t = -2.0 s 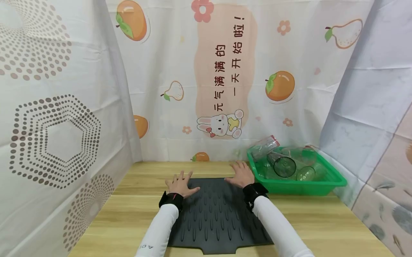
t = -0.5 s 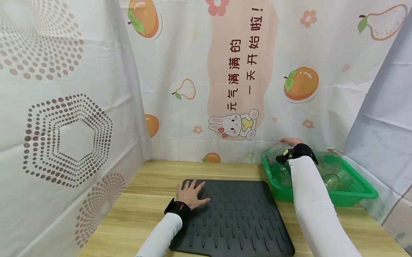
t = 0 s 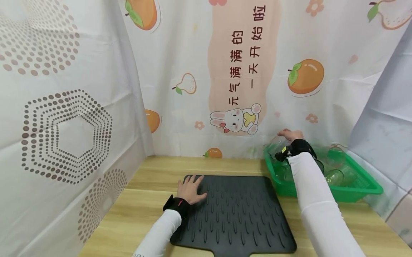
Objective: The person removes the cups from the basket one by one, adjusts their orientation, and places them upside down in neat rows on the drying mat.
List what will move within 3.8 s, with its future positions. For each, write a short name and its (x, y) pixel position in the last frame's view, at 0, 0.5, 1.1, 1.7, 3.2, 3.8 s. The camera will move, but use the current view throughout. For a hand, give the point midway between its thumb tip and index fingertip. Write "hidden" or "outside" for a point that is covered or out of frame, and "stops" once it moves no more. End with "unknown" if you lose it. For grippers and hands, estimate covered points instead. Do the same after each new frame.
pink translucent cup: (277, 145) (262, 130) (218, 140) (195, 166) (194, 172) (195, 170)
left hand: (208, 186) (204, 180) (189, 182) (180, 185) (190, 186) (195, 191)
right hand: (288, 132) (273, 118) (222, 128) (194, 156) (193, 161) (224, 127)

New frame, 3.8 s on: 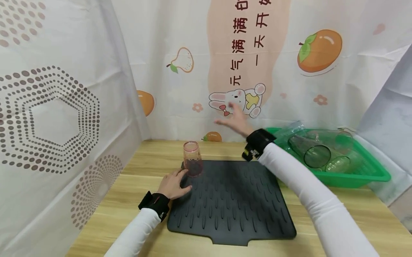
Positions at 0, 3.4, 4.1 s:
pink translucent cup: (331, 141) hidden (335, 128)
left hand: (193, 179) (202, 183) (214, 180)

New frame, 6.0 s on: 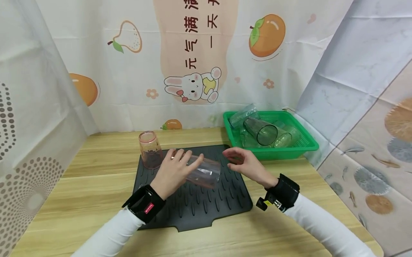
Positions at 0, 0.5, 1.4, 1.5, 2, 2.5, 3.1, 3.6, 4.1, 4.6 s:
pink translucent cup: (200, 171) (220, 180) (224, 178) (223, 179) (225, 175) (207, 148) (190, 149) (190, 146) stops
left hand: (198, 166) (215, 167) (198, 162) (200, 163) (204, 156) (199, 136) (194, 137) (193, 134) (189, 131) (193, 129)
right hand: (229, 161) (219, 167) (224, 169) (222, 169) (223, 165) (231, 167) (235, 173) (234, 176) (239, 171) (267, 144)

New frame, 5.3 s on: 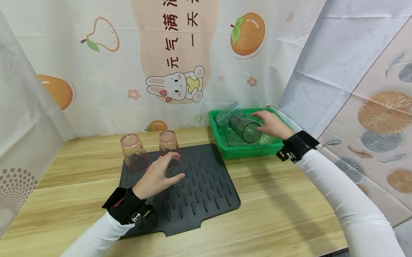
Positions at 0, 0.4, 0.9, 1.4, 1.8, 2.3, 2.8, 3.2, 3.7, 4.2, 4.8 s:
dark gray translucent cup: (245, 128) (245, 128) (246, 130) (239, 126) (215, 136) (185, 155) (178, 163) (177, 160) (193, 152) (197, 146) (201, 144)
left hand: (185, 167) (180, 170) (181, 175) (191, 189) (188, 176) (178, 155) (174, 152) (173, 149) (196, 147) (203, 140) (206, 138)
right hand: (258, 121) (251, 122) (251, 121) (247, 117) (223, 124) (198, 146) (189, 162) (205, 160) (219, 152) (227, 153) (235, 155)

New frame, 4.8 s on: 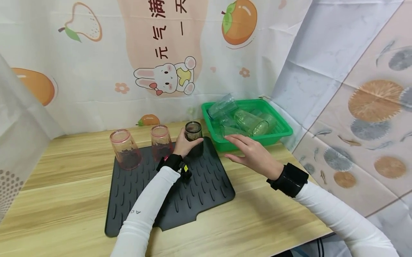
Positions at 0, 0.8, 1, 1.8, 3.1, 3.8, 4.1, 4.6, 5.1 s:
green translucent cup: (251, 123) (251, 123) (251, 123) (252, 124) (229, 114) (181, 149) (175, 160) (154, 163) (111, 158)
right hand: (229, 149) (250, 135) (263, 124) (264, 118) (248, 101) (207, 136) (200, 152) (198, 160) (215, 152)

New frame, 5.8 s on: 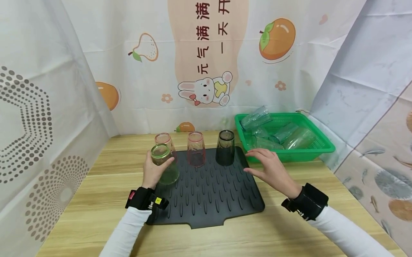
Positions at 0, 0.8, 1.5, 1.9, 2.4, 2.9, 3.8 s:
left hand: (168, 154) (169, 158) (165, 161) (162, 167) (159, 171) (156, 174) (151, 173)
right hand: (250, 165) (250, 170) (268, 129) (281, 106) (280, 105) (269, 116) (267, 110)

